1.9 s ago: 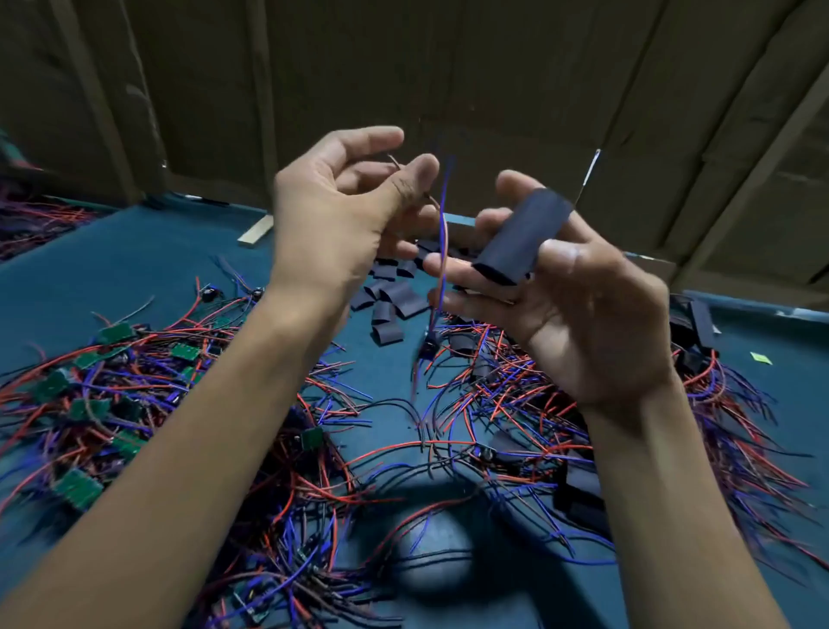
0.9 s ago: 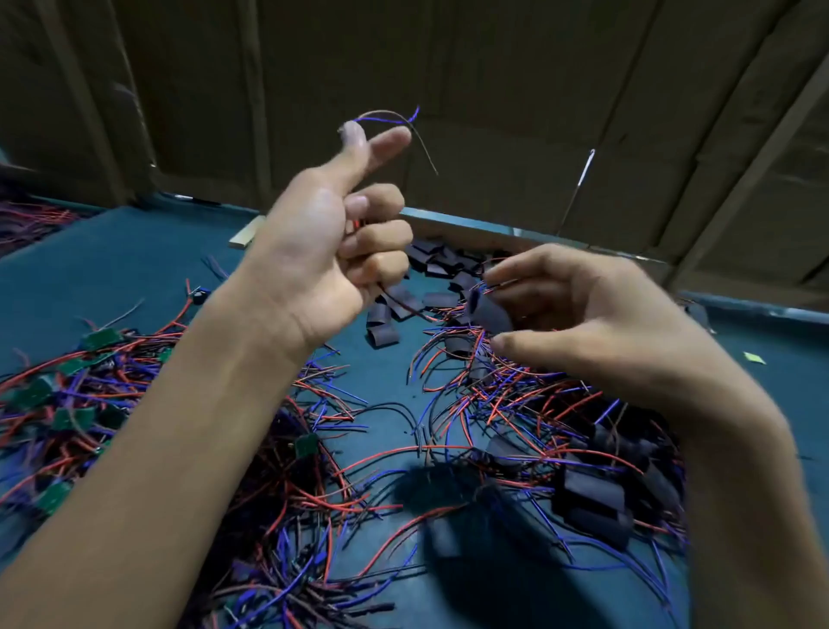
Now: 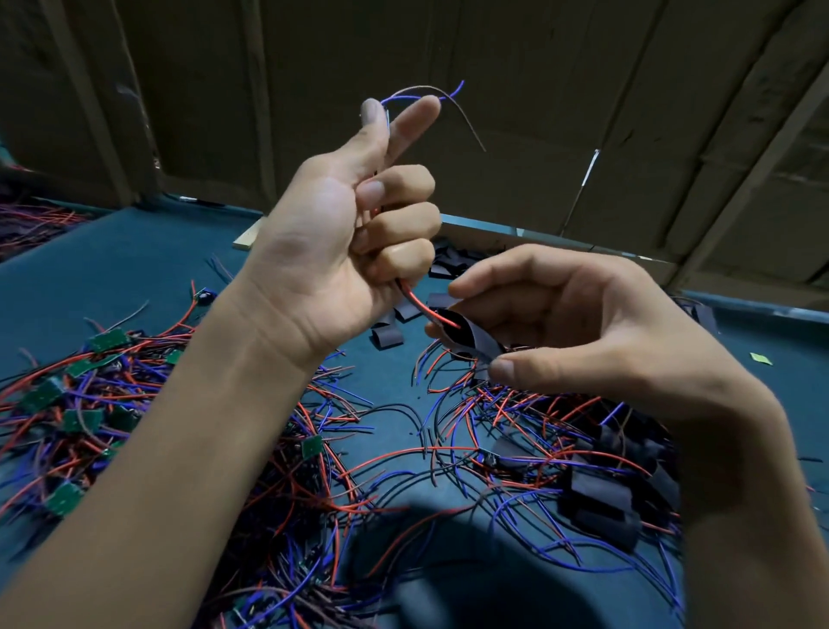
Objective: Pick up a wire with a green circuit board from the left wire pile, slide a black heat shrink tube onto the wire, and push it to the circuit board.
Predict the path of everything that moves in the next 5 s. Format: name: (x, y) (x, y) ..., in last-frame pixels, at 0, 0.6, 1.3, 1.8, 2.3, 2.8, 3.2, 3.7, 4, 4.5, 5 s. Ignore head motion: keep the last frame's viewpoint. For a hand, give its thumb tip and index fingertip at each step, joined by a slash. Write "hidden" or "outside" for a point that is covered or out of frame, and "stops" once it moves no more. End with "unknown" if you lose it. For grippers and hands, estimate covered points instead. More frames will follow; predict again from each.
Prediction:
wired green circuit board 1: (378, 182) (347, 82) (473, 209) (469, 217) (469, 224) (564, 210) (672, 305) hidden hidden hidden hidden
black heat shrink tube 1: (471, 336) (466, 322) (481, 277) (487, 245) (490, 243) (579, 224) (675, 301) hidden hidden hidden hidden
wired green circuit board 2: hidden hidden hidden hidden hidden hidden hidden (309, 314) (429, 310) (476, 300) (410, 338)
left hand: (384, 103)/(440, 107) (367, 72)/(431, 93) (478, 177)/(508, 212) (465, 202)/(466, 198) (463, 203)/(460, 206) (428, 218)/(416, 272) (308, 374)/(293, 365) (375, 270)/(366, 273) (431, 172)/(434, 171) (449, 296)/(435, 327) (386, 213)/(376, 219)
right hand: (496, 377)/(457, 295) (485, 355)/(460, 274) (483, 292)/(504, 204) (480, 276)/(521, 188) (494, 268)/(529, 176) (564, 231)/(608, 166) (658, 311)/(696, 249) (520, 267)/(518, 243) (409, 316)/(403, 291) (480, 271)/(452, 274) (456, 369)/(427, 345)

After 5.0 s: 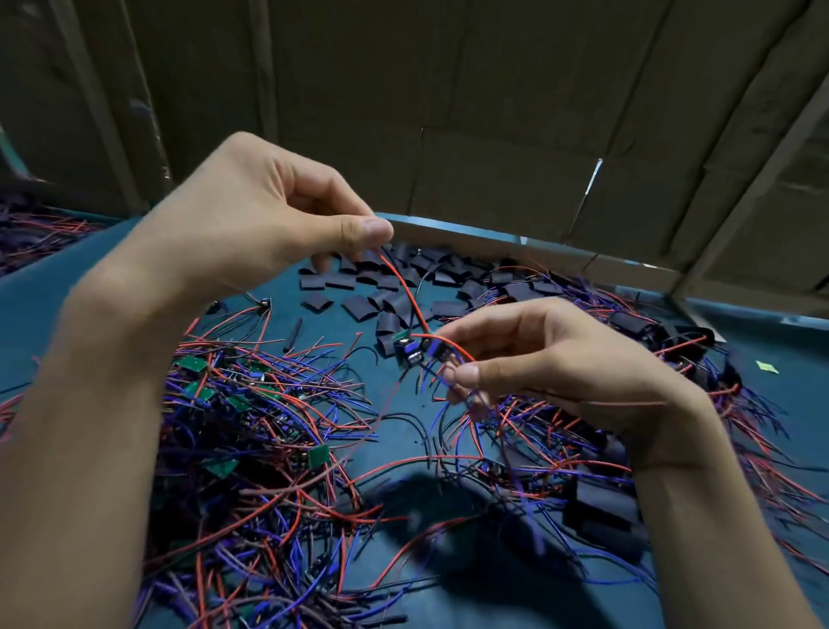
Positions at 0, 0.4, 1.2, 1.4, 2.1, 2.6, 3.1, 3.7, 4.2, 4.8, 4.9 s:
wired green circuit board 2: (417, 349) (423, 301) (437, 229) (476, 265) (587, 287) (555, 349) (559, 397) (545, 386) (504, 301) (491, 279) (484, 279)
black heat shrink tube 2: hidden hidden hidden hidden hidden hidden (469, 281) (464, 271) (360, 231) (440, 273) (457, 273)
left hand: (394, 227)/(383, 232) (439, 212)/(361, 126) (434, 248)/(451, 259) (466, 260)/(479, 296) (439, 352)/(459, 347) (390, 351)/(379, 350) (463, 305)/(479, 264) (445, 277)/(466, 261) (354, 250)/(370, 217) (434, 290)/(456, 254) (443, 289)/(466, 256)
right hand: (462, 380)/(433, 355) (434, 305)/(419, 314) (446, 310)/(439, 264) (466, 293)/(474, 232) (642, 197)/(582, 222) (595, 199)/(543, 188) (504, 278)/(499, 285) (495, 278)/(518, 270) (498, 329)/(470, 318) (494, 291)/(510, 271) (488, 283)/(498, 265)

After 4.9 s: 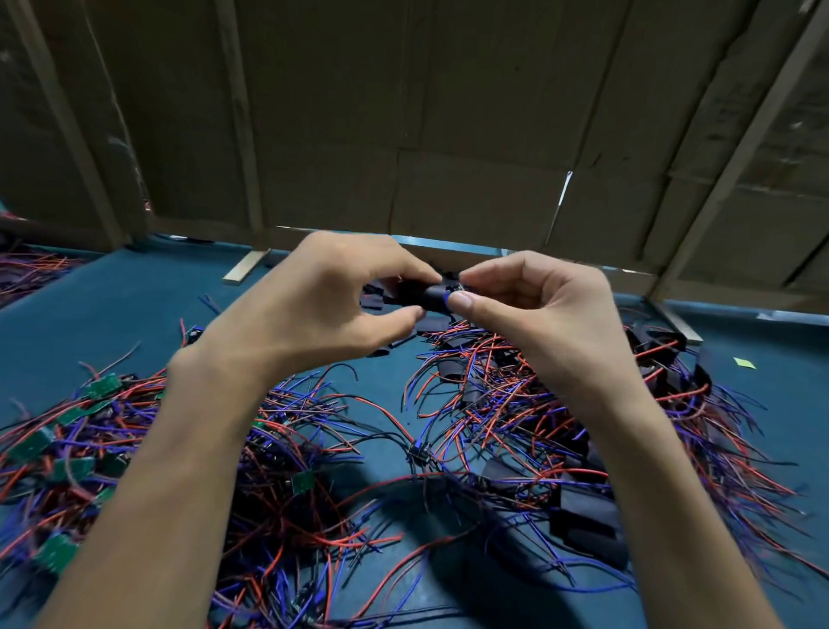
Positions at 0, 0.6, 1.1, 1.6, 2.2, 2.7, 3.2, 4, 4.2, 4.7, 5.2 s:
wired green circuit board 2: (452, 298) (458, 282) (641, 318) hidden hidden hidden hidden hidden hidden hidden hidden
black heat shrink tube 2: (422, 296) (437, 282) (637, 316) stops
wired green circuit board 3: (417, 457) (417, 457) (417, 457) (462, 391) (595, 314) (568, 324) (604, 331) (504, 317) (495, 302) (465, 292) (458, 295)
black heat shrink tube 3: (376, 346) (376, 346) (376, 346) (376, 346) (400, 348) (414, 349) (452, 308) (379, 267) (408, 286) (436, 296) (436, 297)
left hand: (414, 310)/(434, 277) (438, 291)/(446, 252) (368, 425)/(372, 400) (435, 308)/(438, 286) (388, 349)/(365, 349) (410, 366)/(408, 350) (449, 339)/(465, 287) (379, 280)/(390, 259) (405, 309)/(426, 267) (436, 314)/(460, 271) (436, 308)/(460, 263)
right hand: (455, 303)/(465, 284) (474, 279)/(461, 274) (650, 311)/(658, 304) (424, 346)/(411, 360) (570, 219)/(530, 250) (530, 265)/(501, 285) (554, 270)/(539, 295) (506, 322)/(483, 338) (512, 313)/(482, 305) (481, 292)/(479, 300) (461, 296)/(468, 308)

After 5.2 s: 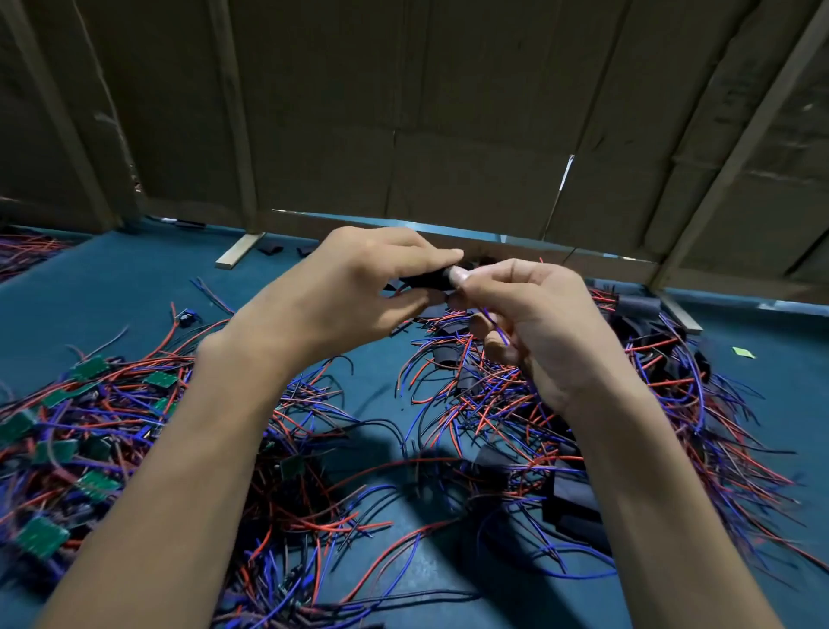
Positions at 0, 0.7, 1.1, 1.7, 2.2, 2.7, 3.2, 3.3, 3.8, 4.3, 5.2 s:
wired green circuit board 3: (451, 278) (625, 313) hidden hidden hidden hidden hidden hidden hidden hidden hidden
black heat shrink tube 3: (429, 279) (621, 313) hidden hidden hidden hidden hidden hidden hidden hidden hidden
wired green circuit board 4: hidden hidden hidden hidden (493, 309) (583, 266) (573, 277) (529, 285) (452, 279) (449, 268) (455, 258)
black heat shrink tube 4: hidden hidden (373, 255) (334, 249) (361, 254) (408, 263) (415, 259) (428, 261) (376, 258) (424, 274) (418, 258)
left hand: (429, 290)/(454, 244) (411, 330)/(389, 324) (389, 265)/(369, 229) (348, 257)/(333, 205) (362, 279)/(368, 224) (394, 298)/(414, 251) (416, 289)/(428, 243) (434, 280)/(440, 245) (386, 278)/(398, 230) (437, 298)/(455, 241) (439, 277)/(450, 230)
right hand: (454, 278)/(462, 291) (633, 262)/(640, 271) (403, 371)/(407, 372) (285, 492)/(263, 461) (483, 294)/(469, 300) (567, 194)/(552, 234) (539, 213)/(547, 256) (483, 240)/(491, 269) (501, 285)/(491, 285) (479, 256)/(481, 247) (468, 273)/(460, 280)

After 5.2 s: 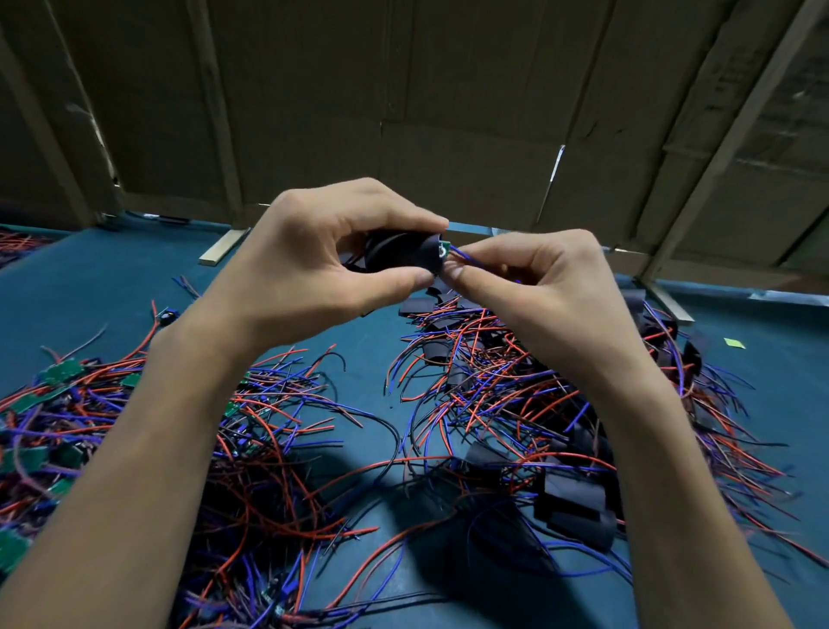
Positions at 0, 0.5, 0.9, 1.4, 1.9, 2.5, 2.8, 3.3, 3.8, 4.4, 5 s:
wired green circuit board 4: (439, 250) (443, 249) (615, 236) (596, 305) hidden hidden hidden hidden hidden hidden (457, 275)
black heat shrink tube 4: (403, 252) (400, 246) (486, 388) (486, 388) hidden hidden hidden hidden hidden hidden (452, 285)
left hand: (422, 271)/(433, 221) (423, 279)/(426, 194) (301, 365)/(292, 327) (450, 406)/(502, 378) unknown
right hand: (452, 266)/(445, 274) (454, 249)/(456, 241) (638, 223)/(633, 225) (590, 290)/(605, 302) unknown

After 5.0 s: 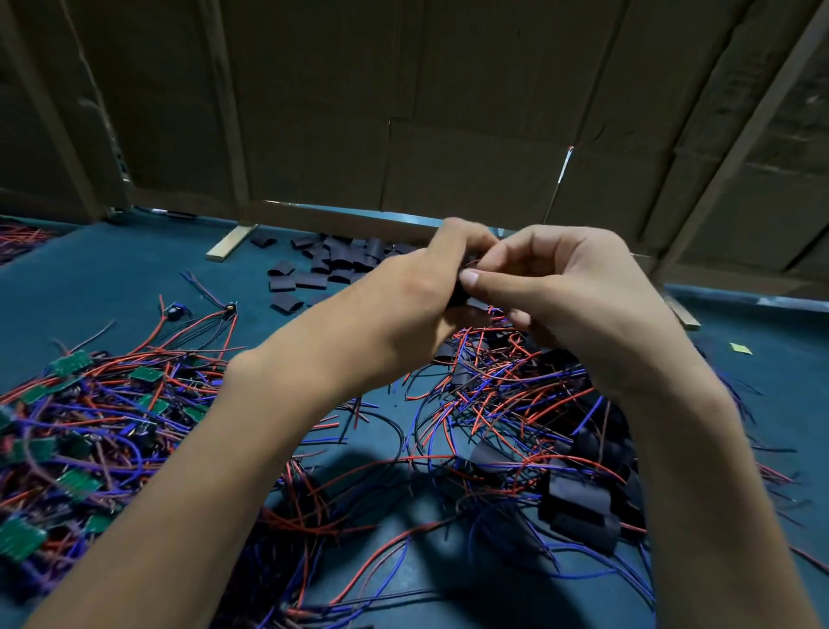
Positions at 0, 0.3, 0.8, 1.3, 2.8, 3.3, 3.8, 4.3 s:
wired green circuit board 4: (466, 275) (457, 279) (637, 320) hidden hidden hidden hidden hidden
black heat shrink tube 4: (460, 285) (454, 274) (633, 320) hidden (633, 319) stops
wired green circuit board 5: hidden hidden hidden (337, 370) hidden hidden hidden (432, 376)
left hand: (479, 309)/(492, 244) (471, 322)/(497, 187) (314, 406)/(319, 384) (404, 267)/(406, 248) unknown
right hand: (464, 277)/(482, 279) (446, 288)/(452, 305) (646, 314)/(667, 323) (475, 275)/(473, 267) unknown

